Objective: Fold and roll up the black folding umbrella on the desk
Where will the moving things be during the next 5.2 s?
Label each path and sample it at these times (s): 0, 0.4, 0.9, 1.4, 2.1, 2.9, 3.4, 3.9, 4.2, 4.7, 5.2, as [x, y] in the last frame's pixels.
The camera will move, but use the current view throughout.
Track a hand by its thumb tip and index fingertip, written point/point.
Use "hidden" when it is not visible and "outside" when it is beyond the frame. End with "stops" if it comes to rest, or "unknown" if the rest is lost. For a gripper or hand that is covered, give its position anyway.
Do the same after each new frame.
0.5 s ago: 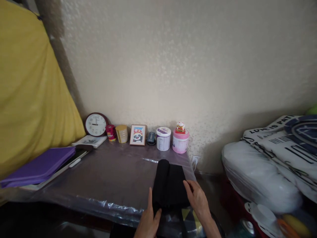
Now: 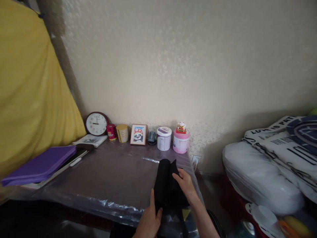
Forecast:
left hand: [160, 207]/[151, 190] [160, 209]/[153, 191] [161, 213]/[156, 191] [158, 216]/[159, 192] [158, 217]/[156, 190] [160, 212]/[154, 189] [160, 212]/[154, 190] [160, 213]/[154, 190] [159, 213]/[153, 191] stops
right hand: [174, 174]/[172, 170] [157, 174]/[159, 168] [156, 176]/[159, 169] [154, 179]/[151, 178] [160, 171]/[156, 170] [187, 179]/[185, 178] [183, 181]/[183, 180] [165, 171]/[165, 167] [158, 172]/[161, 167] [156, 174]/[158, 168] [155, 186]/[151, 186]

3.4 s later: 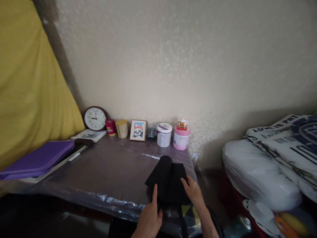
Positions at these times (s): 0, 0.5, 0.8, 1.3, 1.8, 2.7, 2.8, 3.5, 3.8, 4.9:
right hand: [183, 178]/[182, 176] [165, 167]/[165, 164] [158, 169]/[161, 163] [156, 170]/[158, 164] [155, 183]/[150, 182] [158, 167]/[155, 166] [158, 169]/[155, 169] [184, 175]/[181, 176] [180, 174]/[179, 177] [156, 167]/[159, 163]

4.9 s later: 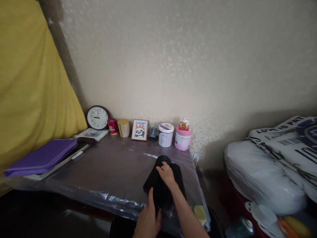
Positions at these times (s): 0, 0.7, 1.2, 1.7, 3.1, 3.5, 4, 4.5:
right hand: [158, 167]/[160, 163] [158, 185]/[153, 183] [163, 162]/[160, 159] [159, 169]/[155, 169] [180, 171]/[178, 174] [177, 167]/[176, 172] [167, 160]/[165, 162] [160, 162]/[162, 160]

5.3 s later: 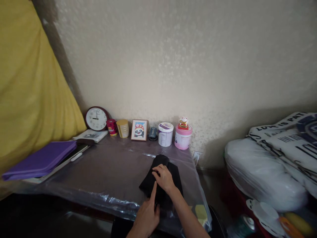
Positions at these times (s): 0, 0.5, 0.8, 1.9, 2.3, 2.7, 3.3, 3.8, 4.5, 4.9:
left hand: [156, 205]/[154, 184] [156, 204]/[151, 186] [156, 203]/[150, 186] [156, 200]/[148, 186] [156, 200]/[149, 185] [155, 201]/[148, 186] [155, 202]/[148, 186] [156, 202]/[147, 184] [155, 203]/[150, 184] [155, 203]/[148, 184]
right hand: [154, 172]/[152, 171] [158, 189]/[151, 183] [157, 169]/[154, 167] [180, 173]/[178, 174] [176, 171]/[174, 173] [168, 163]/[166, 163] [158, 163]/[159, 161] [155, 165]/[156, 162] [156, 181]/[151, 180] [159, 160]/[156, 158]

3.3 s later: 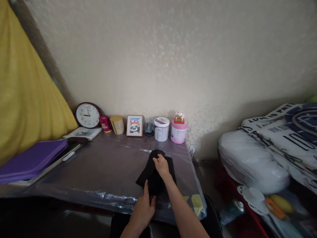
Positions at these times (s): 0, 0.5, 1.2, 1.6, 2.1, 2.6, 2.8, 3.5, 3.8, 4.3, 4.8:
left hand: [153, 195]/[146, 180] [154, 195]/[145, 179] [153, 196]/[148, 178] [153, 196]/[145, 179] [152, 193]/[144, 178] [152, 190]/[143, 178] [151, 189]/[142, 178] [149, 187]/[141, 180] [147, 187]/[141, 180] [147, 187]/[141, 179] [149, 190]/[141, 179]
right hand: [155, 158]/[156, 155] [152, 159]/[153, 157] [153, 176]/[148, 175] [156, 155]/[153, 153] [174, 163]/[172, 163] [173, 160]/[170, 165] [171, 159]/[169, 165] [168, 165]/[166, 161] [176, 165]/[174, 164] [172, 161]/[171, 167] [172, 162]/[170, 166]

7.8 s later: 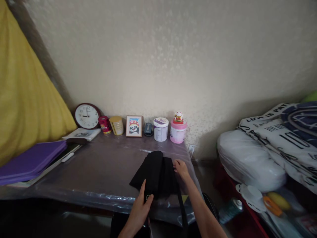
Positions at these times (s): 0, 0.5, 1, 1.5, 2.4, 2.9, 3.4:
right hand: [175, 161]/[172, 162] [171, 161]/[170, 165] [163, 172]/[160, 168] [176, 168]/[173, 169] [165, 155]/[163, 159] [154, 157]/[155, 157] [147, 164]/[147, 163]

